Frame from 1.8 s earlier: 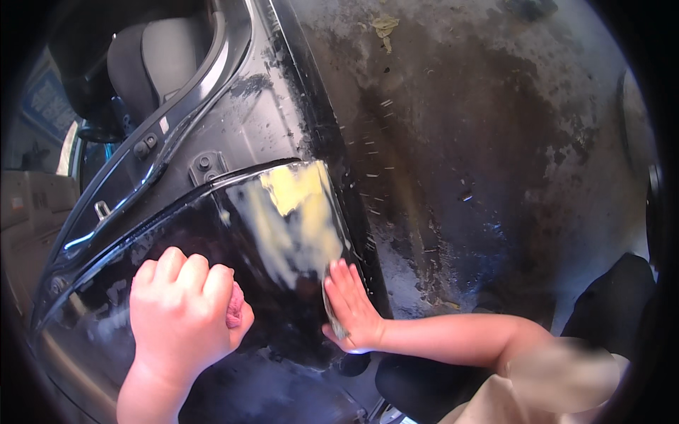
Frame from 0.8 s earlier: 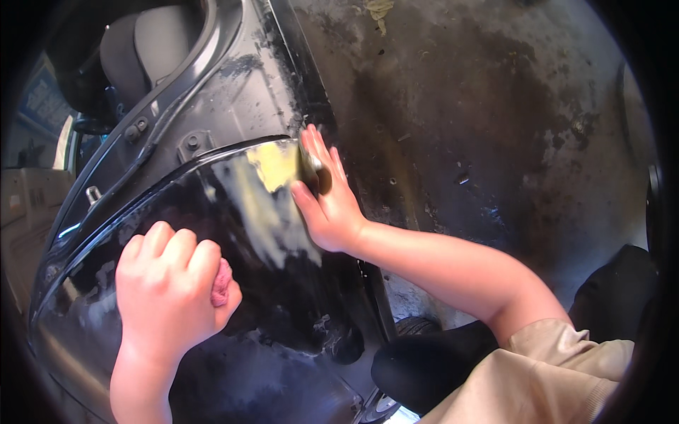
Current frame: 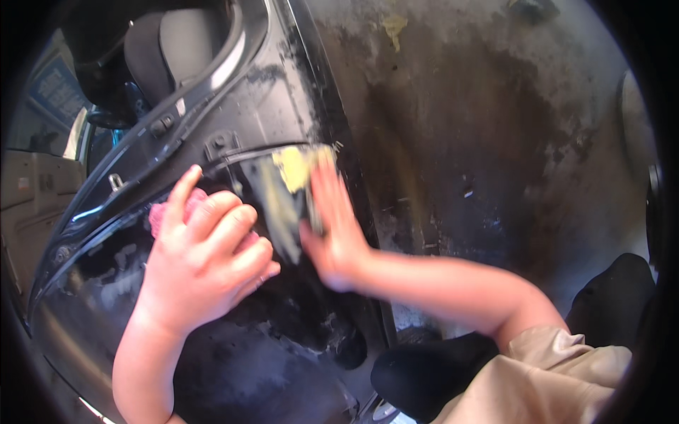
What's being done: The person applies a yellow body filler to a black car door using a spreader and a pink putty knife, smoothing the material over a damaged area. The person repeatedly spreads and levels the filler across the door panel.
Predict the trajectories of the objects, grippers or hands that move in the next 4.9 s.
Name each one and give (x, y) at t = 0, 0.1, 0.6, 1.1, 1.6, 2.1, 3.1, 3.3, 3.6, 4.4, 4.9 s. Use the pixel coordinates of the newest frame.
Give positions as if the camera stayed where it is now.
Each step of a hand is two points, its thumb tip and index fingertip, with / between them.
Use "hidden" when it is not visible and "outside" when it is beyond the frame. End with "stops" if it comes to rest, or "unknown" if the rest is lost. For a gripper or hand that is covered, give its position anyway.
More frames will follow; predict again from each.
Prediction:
folded dark sandpaper: (314, 212) (324, 302) (312, 287) (271, 205) (278, 229) (261, 270) (285, 232) (302, 179) (314, 212) (325, 174) (334, 201)
pink cloth: (178, 215) (178, 227) (167, 255) (151, 233) (107, 225) (104, 232) (107, 220) (150, 219) (151, 227) stops
left hand: (257, 274)/(247, 261) (258, 291)/(247, 265) (236, 289)/(232, 281) (196, 226)/(188, 229) (193, 214)/(183, 216) (189, 224)/(179, 224) (188, 221)/(180, 219) (187, 217)/(180, 214) (189, 223)/(181, 222) (187, 220)/(179, 221) (189, 227)/(182, 224)
right hand: (295, 255)/(309, 193) (306, 309)/(314, 254) (298, 295)/(311, 236) (274, 248)/(281, 180) (279, 260)/(275, 197) (275, 276)/(254, 212) (285, 244)/(291, 180) (289, 211)/(297, 153) (299, 218)/(312, 168) (307, 193)/(319, 153) (316, 220)/(325, 174)

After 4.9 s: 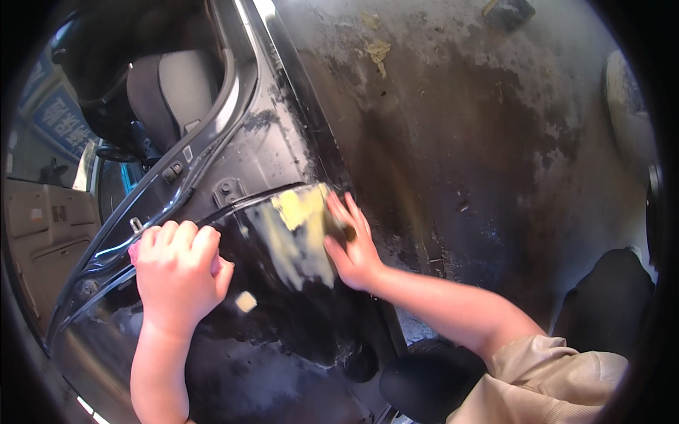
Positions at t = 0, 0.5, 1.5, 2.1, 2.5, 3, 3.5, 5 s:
folded dark sandpaper: (338, 225) (338, 229) (324, 275) (305, 205) (285, 213) (303, 303) (315, 304) (333, 270)
pink cloth: (175, 257) (176, 256) (179, 254) (224, 266) (221, 249) (221, 248) (222, 254) (218, 259)
left hand: (209, 256)/(204, 255) (212, 257)/(205, 257) (219, 260)/(210, 258) (228, 258)/(222, 253) (228, 244)/(219, 240) (228, 244)/(216, 238) (229, 245)/(217, 243) (224, 250)/(216, 243)
right hand: (323, 243)/(328, 201) (321, 239)/(327, 195) (313, 285)/(320, 234) (295, 239)/(311, 186) (282, 263)/(289, 198) (300, 303)/(289, 252) (306, 308)/(301, 255) (320, 274)/(329, 223)

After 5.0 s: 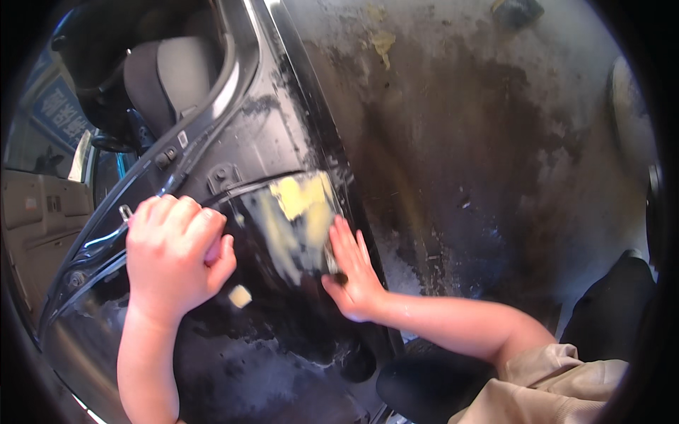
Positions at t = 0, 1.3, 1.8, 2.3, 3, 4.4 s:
folded dark sandpaper: (333, 265) (321, 185) (318, 214) (356, 256) (478, 173) (384, 207)
pink cloth: (212, 250) (212, 249) (214, 249) (198, 221) (347, 228) (456, 277)
left hand: (219, 240)/(210, 232) (219, 236)/(210, 227) (221, 240)/(214, 223) (248, 224)/(235, 220) (380, 233)/(374, 229) (473, 274)/(464, 267)
right hand: (319, 268)/(331, 215) (311, 209)/(317, 160) (306, 242)/(316, 188) (357, 271)/(343, 239) (472, 180)/(464, 176) (386, 199)/(342, 161)

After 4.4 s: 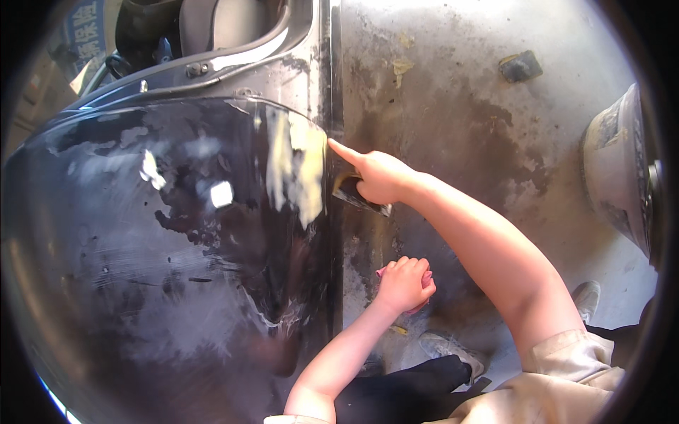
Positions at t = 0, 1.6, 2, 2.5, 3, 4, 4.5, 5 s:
folded dark sandpaper: (359, 193) (377, 234) (348, 233) (317, 229) (306, 261) (309, 265) (321, 239) (365, 211)
pink cloth: (408, 284) (238, 249) (235, 247) (216, 279) (222, 277) (226, 275) (232, 275) (239, 259)
left hand: (426, 284)/(418, 275) (275, 310)/(281, 286) (262, 278)/(256, 267) (243, 300)/(237, 288) (249, 297)/(239, 288) (250, 293)/(245, 284) (255, 294)/(245, 282) (257, 278)/(252, 267)
right hand: (362, 186)/(334, 143) (375, 242)/(382, 239) (346, 251)/(349, 217) (295, 246)/(314, 204) (296, 266)/(313, 226) (295, 270)/(312, 230) (311, 246)/(316, 216) (375, 212)/(374, 215)

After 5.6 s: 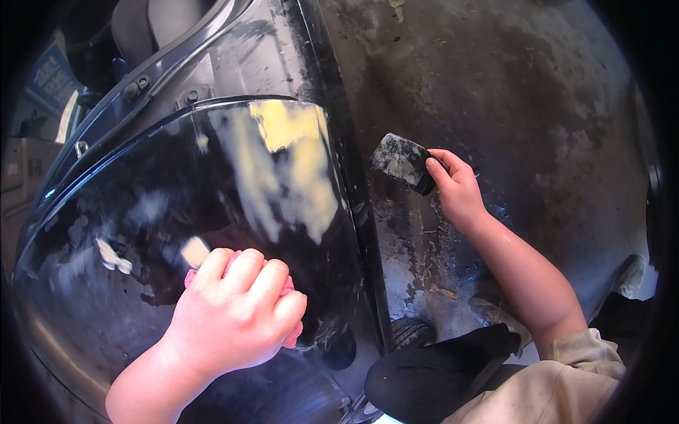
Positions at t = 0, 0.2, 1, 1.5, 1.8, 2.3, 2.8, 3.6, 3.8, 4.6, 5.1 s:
folded dark sandpaper: (404, 162) (417, 163) (379, 200) (357, 217) (345, 196) (355, 249) (352, 206) (347, 218) (351, 242) (351, 216) (343, 225)
pink cloth: (246, 291) (247, 291) (244, 276) (234, 311) (231, 312) (234, 314) (234, 307) (233, 312) (235, 313) (232, 306) (234, 312)
left hand: (274, 308)/(267, 308) (272, 309)/(265, 308) (278, 312)/(283, 292) (262, 301)/(249, 294) (252, 307)/(246, 295) (257, 315)/(246, 308) (258, 304)/(246, 301) (255, 308)/(244, 303) stops
right hand: (422, 160)/(419, 153) (416, 172)/(428, 172) (373, 214)/(376, 181) (347, 238)/(350, 199) (332, 217)/(338, 182) (343, 268)/(346, 230) (330, 229)/(342, 193) (328, 237)/(342, 198) (330, 260)/(341, 222) (331, 238)/(346, 200) (325, 251)/(339, 206)

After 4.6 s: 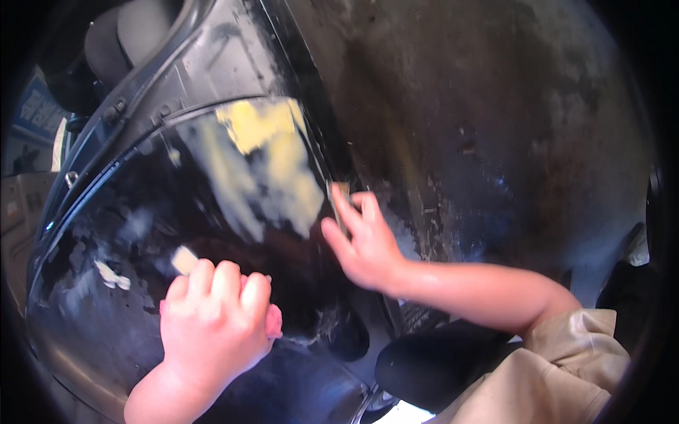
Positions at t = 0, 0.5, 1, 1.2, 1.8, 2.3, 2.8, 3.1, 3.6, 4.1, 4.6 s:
folded dark sandpaper: (342, 206) (334, 217) (342, 231) (336, 188) (336, 190) (336, 218) (333, 188) (326, 201) (381, 142) (375, 141) (358, 134)
pink cloth: (229, 311) (231, 317) (233, 315) (233, 306) (234, 308) (231, 311) (232, 309) (231, 304) (206, 266) (195, 289) (175, 279)
left hand: (257, 307)/(244, 306) (256, 310)/(242, 311) (260, 307)/(246, 305) (264, 292)/(249, 286) (264, 298)/(249, 288) (262, 300)/(249, 294) (266, 298)/(250, 288) (266, 293)/(250, 280) (241, 276)/(266, 261) (239, 291)/(227, 282) (200, 265)/(192, 271)
right hand: (324, 230)/(335, 190) (318, 244)/(328, 197) (322, 258)/(330, 207) (320, 217)/(330, 174) (319, 222)/(331, 177) (320, 242)/(328, 195) (316, 216)/(328, 171) (316, 225)/(321, 181) (377, 147)/(400, 113) (362, 154)/(356, 122) (345, 131)/(336, 106)

